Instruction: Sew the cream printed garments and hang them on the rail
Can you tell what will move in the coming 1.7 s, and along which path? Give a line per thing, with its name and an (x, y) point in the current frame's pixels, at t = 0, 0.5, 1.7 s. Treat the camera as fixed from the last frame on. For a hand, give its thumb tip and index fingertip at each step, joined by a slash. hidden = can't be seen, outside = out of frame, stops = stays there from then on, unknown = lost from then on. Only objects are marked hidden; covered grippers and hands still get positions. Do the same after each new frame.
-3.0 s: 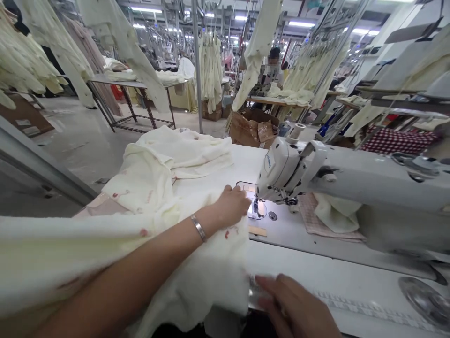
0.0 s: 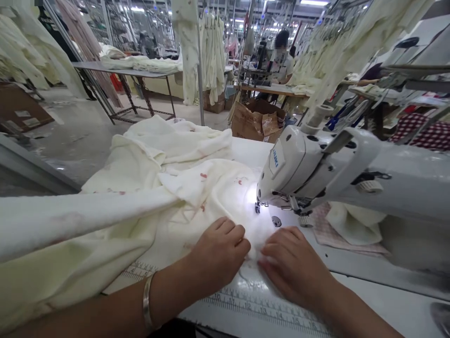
cream printed garment: (179, 211) (177, 211) (185, 194)
left hand: (241, 247)/(240, 254) (240, 258)/(238, 262) (250, 218)/(253, 213)
right hand: (263, 259)/(259, 258) (252, 266)/(254, 267) (276, 227)/(269, 221)

